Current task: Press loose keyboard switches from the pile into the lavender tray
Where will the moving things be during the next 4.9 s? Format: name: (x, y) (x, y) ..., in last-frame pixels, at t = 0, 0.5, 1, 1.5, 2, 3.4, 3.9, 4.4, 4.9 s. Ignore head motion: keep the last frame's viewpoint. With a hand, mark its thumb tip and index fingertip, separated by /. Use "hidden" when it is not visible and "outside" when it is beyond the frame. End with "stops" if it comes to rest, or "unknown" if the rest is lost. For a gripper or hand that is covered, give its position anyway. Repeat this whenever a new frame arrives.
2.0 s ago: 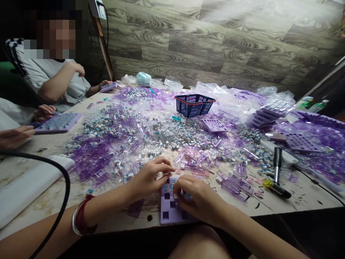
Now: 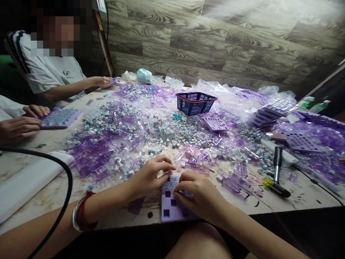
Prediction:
lavender switch tray: (178, 198) (178, 198) (183, 198) (182, 198) (182, 198) (183, 198) (183, 196) (185, 195) (186, 195)
left hand: (171, 172)/(179, 172) (169, 172)/(178, 171) (177, 183)/(183, 177) (176, 189)/(180, 179) (181, 192)/(177, 187) (179, 196)/(174, 195) (179, 195)/(174, 196) (179, 191)/(172, 199) (178, 191)/(169, 205)
right hand: (177, 191)/(175, 196) (177, 191)/(176, 195) (185, 186)/(182, 182) (182, 186)/(180, 184) (184, 194)/(181, 190) (182, 196)/(178, 200) (179, 196)/(178, 206) (180, 190)/(182, 207) (181, 194)/(182, 208)

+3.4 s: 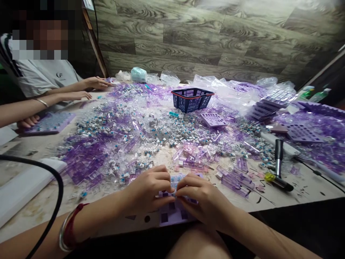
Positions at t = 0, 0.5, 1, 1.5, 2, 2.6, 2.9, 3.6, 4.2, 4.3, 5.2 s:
lavender switch tray: (181, 199) (181, 198) (182, 196) (184, 196) (184, 195) (184, 196) (184, 195) (179, 199) (190, 205) (191, 205) (187, 197)
left hand: (176, 198)/(171, 197) (176, 197)/(171, 198) (175, 193)/(169, 202) (175, 193)/(166, 208) (175, 192)/(169, 202) (177, 195)/(171, 206) (177, 193)/(173, 207) (171, 198)/(174, 195) (182, 211)/(182, 181) (183, 211)/(177, 176) (163, 153)/(166, 147)
right hand: (179, 197)/(175, 202) (176, 197)/(176, 208) (177, 192)/(180, 209) (178, 196)/(180, 211) (183, 197)/(173, 200) (180, 196)/(184, 211) (180, 193)/(186, 209) (184, 195)/(177, 198) (181, 203)/(181, 177) (182, 204)/(181, 177) (179, 195)/(174, 174)

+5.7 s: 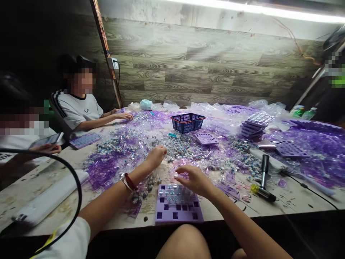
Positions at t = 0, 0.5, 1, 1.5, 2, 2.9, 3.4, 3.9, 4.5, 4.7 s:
clear keyboard switch with blue stem: (165, 152) (158, 193) hidden hidden hidden hidden hidden (180, 203) hidden hidden
clear keyboard switch with blue stem: hidden hidden (173, 158) (195, 192) (193, 206) (194, 207) (195, 207) (192, 204) hidden hidden
left hand: (166, 155)/(167, 156) (159, 197)/(162, 199) (170, 215)/(177, 209) (179, 206)/(185, 211) (177, 205)/(185, 210) (175, 200)/(181, 207) (177, 201)/(181, 206) (177, 205)/(181, 202) (175, 204)/(180, 202) (174, 204)/(179, 202)
right hand: (178, 179)/(175, 174) (173, 162)/(164, 157) (175, 159)/(171, 157) (199, 195)/(189, 191) (197, 210)/(191, 207) (199, 210)/(192, 206) (199, 210)/(191, 205) (195, 208)/(188, 203) (184, 207)/(176, 201) (182, 207)/(178, 203)

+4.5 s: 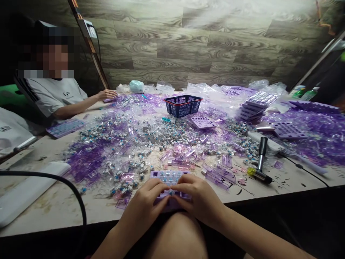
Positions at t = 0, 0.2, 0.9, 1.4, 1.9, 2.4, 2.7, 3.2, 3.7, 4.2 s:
left hand: (166, 194)/(172, 192) (166, 194)/(171, 192) (166, 195)/(169, 193) (166, 195)/(171, 193) (168, 193)/(170, 203) (167, 192)/(168, 204) (160, 192)/(168, 190) (169, 194)/(170, 201) (166, 195)/(168, 197) (166, 195)/(168, 197)
right hand: (176, 196)/(168, 191) (174, 196)/(170, 193) (172, 196)/(170, 197) (174, 197)/(173, 203) (177, 195)/(174, 205) (174, 196)/(172, 204) (190, 160)/(187, 159) (190, 159)/(189, 156) (173, 190)/(185, 185) (174, 191)/(186, 180)

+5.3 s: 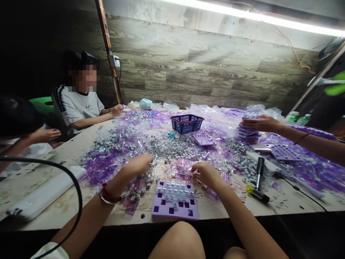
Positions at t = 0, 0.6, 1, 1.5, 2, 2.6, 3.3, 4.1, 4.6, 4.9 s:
clear keyboard switch with blue stem: hidden (159, 162) (175, 169) (184, 183) (185, 201) hidden hidden hidden hidden hidden
clear keyboard switch with blue stem: hidden (200, 170) (204, 201) (195, 206) (194, 205) (186, 200) (182, 200) stops
right hand: (197, 174)/(192, 174) (204, 172)/(198, 168) (205, 204)/(203, 203) (198, 210)/(197, 213) (197, 208)/(193, 207) (190, 204)/(185, 203) (186, 199)/(186, 202) (185, 201)/(183, 202) (197, 207)/(194, 205) (194, 201)/(189, 198)

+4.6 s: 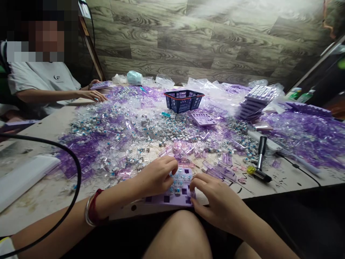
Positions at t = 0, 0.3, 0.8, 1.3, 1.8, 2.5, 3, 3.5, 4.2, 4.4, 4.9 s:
lavender switch tray: (170, 186) (170, 186) (170, 186) (170, 186) (170, 186) (170, 186) (170, 186) (170, 186) (171, 190) (168, 194) (168, 194)
left hand: (165, 176)/(174, 176) (166, 176)/(174, 176) (169, 181)/(174, 181) (170, 181)/(174, 182) (175, 188)/(177, 184) (181, 191)/(176, 201) (185, 199)/(171, 202) (174, 192)/(175, 196) (176, 203)/(185, 167) (174, 204)/(178, 167) (174, 202)/(179, 172)
right hand: (195, 195)/(192, 194) (191, 190)/(187, 187) (185, 193)/(179, 191) (185, 193)/(180, 195) (182, 192)/(180, 202) (184, 194)/(178, 202) (184, 195)/(177, 203) (178, 193)/(176, 201) (176, 196)/(179, 166) (174, 198)/(177, 173) (177, 198)/(178, 174)

